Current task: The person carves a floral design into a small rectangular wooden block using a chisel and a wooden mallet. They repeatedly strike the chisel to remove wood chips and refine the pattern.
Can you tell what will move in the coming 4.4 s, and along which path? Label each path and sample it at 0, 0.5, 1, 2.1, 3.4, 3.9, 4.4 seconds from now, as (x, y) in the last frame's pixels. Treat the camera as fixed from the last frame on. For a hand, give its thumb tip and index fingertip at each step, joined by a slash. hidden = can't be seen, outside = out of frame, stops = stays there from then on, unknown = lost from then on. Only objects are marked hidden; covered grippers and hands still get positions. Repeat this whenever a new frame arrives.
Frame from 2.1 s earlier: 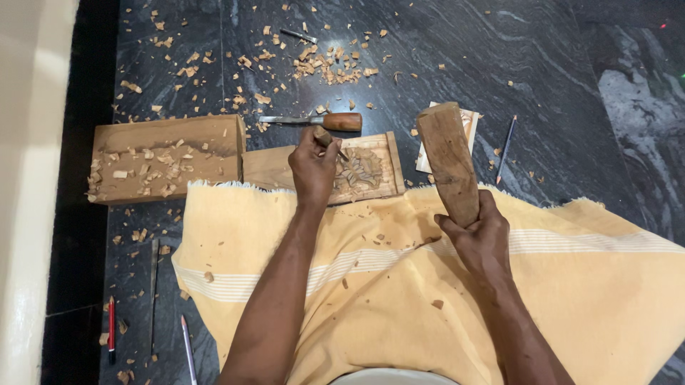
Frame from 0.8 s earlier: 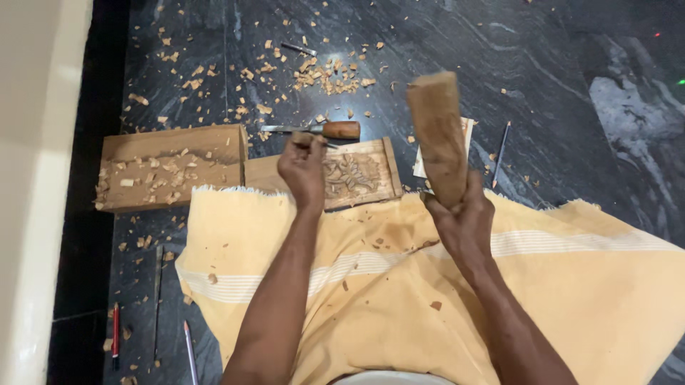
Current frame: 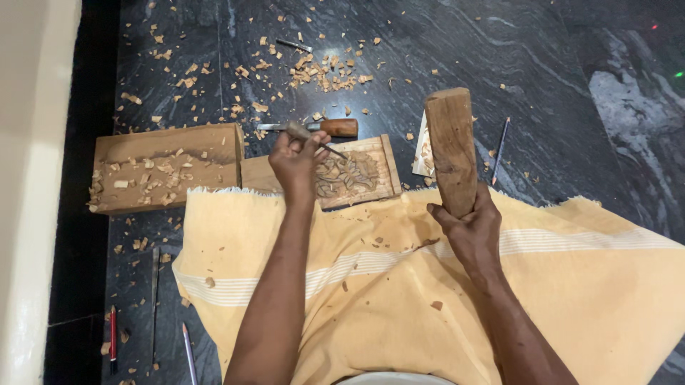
wooden mallet: (453, 154) (450, 154) (446, 157) (425, 148) (443, 138) (407, 126) (447, 120)
narrow chisel with dull brown handle: (316, 140) (327, 142) (331, 144) (354, 148) (339, 144) (325, 141) (333, 136)
left hand: (316, 136)/(311, 131) (334, 141)/(326, 127) (333, 143)/(328, 128) (343, 152)/(349, 135) (344, 142)/(340, 124) (329, 138)/(324, 125) (336, 137)/(332, 120)
right hand: (432, 206)/(454, 191) (432, 207)/(455, 186) (429, 209)/(453, 189) (420, 197)/(447, 183) (428, 191)/(464, 180) (414, 182)/(442, 161) (431, 180)/(464, 160)

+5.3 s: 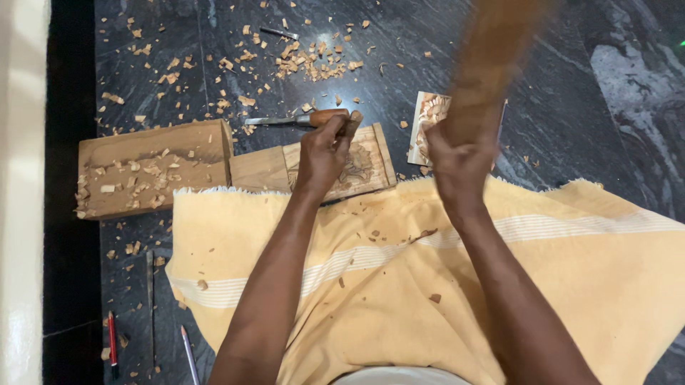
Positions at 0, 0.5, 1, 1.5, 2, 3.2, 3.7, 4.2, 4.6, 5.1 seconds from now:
wooden mallet: (484, 70) (441, 108) (440, 113) (380, 113) (441, 64) (428, 69) (464, 61) (406, 91) (456, 132) (461, 133)
narrow chisel with dull brown handle: (349, 133) (320, 121) (336, 124) (345, 132) (336, 125) (328, 126) (334, 125) (328, 129) (309, 118) (322, 120)
left hand: (353, 128)/(350, 118) (326, 126)/(323, 110) (339, 131)/(337, 113) (348, 128)/(345, 116) (336, 126)/(335, 112) (332, 127)/(327, 112) (335, 131)/(339, 114) (329, 118)/(331, 109) (304, 109)/(305, 102) (318, 108)/(321, 105)
right hand: (419, 135)/(448, 110) (435, 168)/(463, 142) (428, 172)/(455, 154) (411, 151)/(425, 126) (425, 134)/(459, 114) (422, 141)/(448, 114) (441, 134)/(473, 111) (414, 151)/(437, 121) (437, 186)/(459, 169) (438, 189)/(460, 170)

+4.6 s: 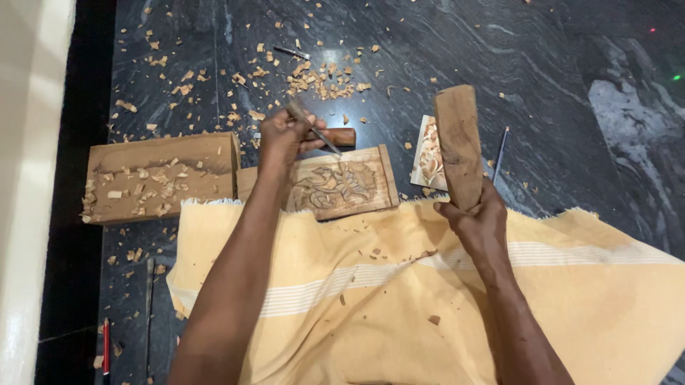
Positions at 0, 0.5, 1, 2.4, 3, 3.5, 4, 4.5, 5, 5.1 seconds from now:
wooden mallet: (460, 150) (465, 152) (403, 36) (357, 62) (344, 52) (348, 60) (368, 56) (414, 38) (471, 148) (474, 144)
narrow chisel with dull brown handle: (315, 129) (327, 131) (326, 131) (328, 130) (334, 133) (331, 136) (345, 137) (327, 120) (313, 145) (305, 146)
left hand: (310, 120)/(311, 114) (323, 120)/(326, 116) (324, 118)/(325, 116) (324, 116)/(328, 113) (335, 119)/(336, 118) (332, 121)/(335, 124) (347, 127)/(356, 118) (331, 119)/(331, 111) (315, 136)/(310, 132) (308, 137)/(302, 131)
right hand: (439, 203)/(461, 186) (440, 205)/(463, 187) (397, 102)/(427, 40) (390, 102)/(385, 60) (391, 78)/(374, 37) (383, 93)/(370, 58) (400, 98)/(400, 48) (407, 98)/(430, 43) (445, 195)/(469, 168) (448, 194)/(473, 168)

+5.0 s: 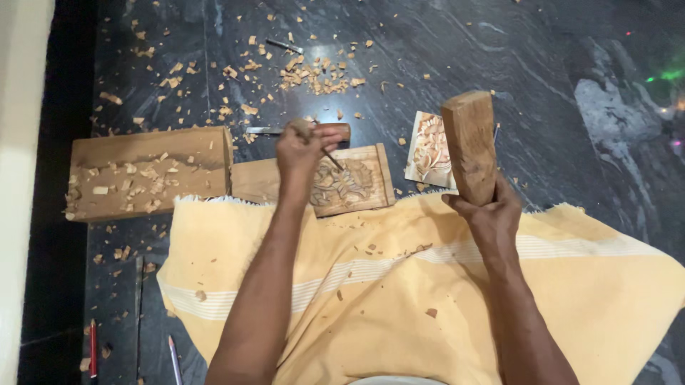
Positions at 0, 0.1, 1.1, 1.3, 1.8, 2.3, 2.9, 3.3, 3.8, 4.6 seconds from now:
wooden mallet: (471, 150) (473, 147) (461, 91) (384, 88) (377, 101) (449, 114) (433, 84) (364, 129) (442, 123) (372, 136)
narrow chisel with dull brown handle: (316, 143) (308, 144) (338, 143) (338, 144) (333, 147) (324, 141) (336, 136) (341, 154) (318, 144) (337, 151)
left hand: (318, 135)/(314, 130) (312, 135)/(306, 129) (352, 138)/(353, 131) (354, 141)/(355, 132) (338, 136)/(337, 131) (331, 124)/(329, 120) (352, 130)/(354, 126) (355, 146)/(355, 144) (320, 131)/(319, 127) (350, 148)/(349, 142)
right hand: (445, 195)/(469, 169) (448, 194)/(472, 170) (435, 153)/(469, 125) (408, 139)/(430, 102) (404, 149)/(420, 116) (436, 169)/(469, 151) (423, 145)/(460, 121) (410, 141)/(412, 131) (428, 174)/(462, 153) (416, 163)/(419, 144)

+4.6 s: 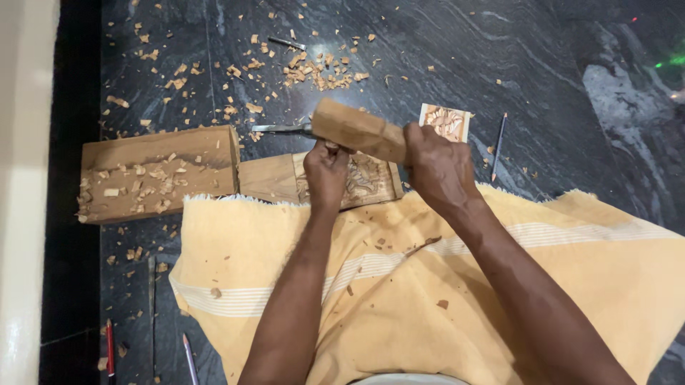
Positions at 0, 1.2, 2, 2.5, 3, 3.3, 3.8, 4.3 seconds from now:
wooden mallet: (366, 133) (363, 124) (453, 125) (445, 73) (420, 84) (368, 127) (334, 108) (363, 107)
narrow chisel with dull brown handle: (333, 150) (342, 149) (315, 145) (336, 145) (341, 145) (342, 152) (332, 151) (331, 149)
left hand: (345, 146)/(344, 139) (353, 140)/(357, 138) (317, 131)/(316, 129) (344, 141)/(347, 133) (350, 143)/(352, 134) (347, 153)/(354, 151) (338, 152)/(342, 148) (337, 142)/(340, 133)
right hand: (411, 157)/(413, 138) (410, 143)/(412, 126) (436, 180)/(469, 154) (417, 140)/(464, 113) (409, 148)/(448, 119) (408, 161)/(415, 137) (384, 156)/(393, 120) (403, 157)/(416, 118)

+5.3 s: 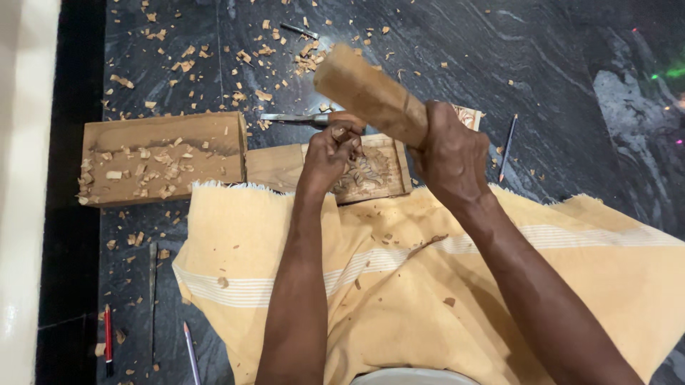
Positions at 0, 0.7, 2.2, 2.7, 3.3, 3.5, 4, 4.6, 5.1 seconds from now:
wooden mallet: (377, 97) (399, 68) (421, 203) (423, 199) stops
narrow chisel with dull brown handle: (344, 141) (323, 131) (313, 86) (367, 119) (352, 93) (320, 91) (314, 107) (306, 105) (326, 123)
left hand: (354, 141)/(357, 136) (330, 124)/(330, 123) (328, 63)/(326, 65) (382, 111)/(382, 107) (374, 81)/(374, 74) (325, 65)/(329, 54) (320, 77)/(324, 69) (312, 68)/(319, 66) (331, 84)/(331, 92)
right hand: (414, 141)/(427, 116) (418, 128)/(451, 94) (408, 221)/(412, 223) (410, 214)/(412, 216) (412, 213)/(416, 218) (413, 212)/(416, 217) (413, 212)/(415, 216) stops

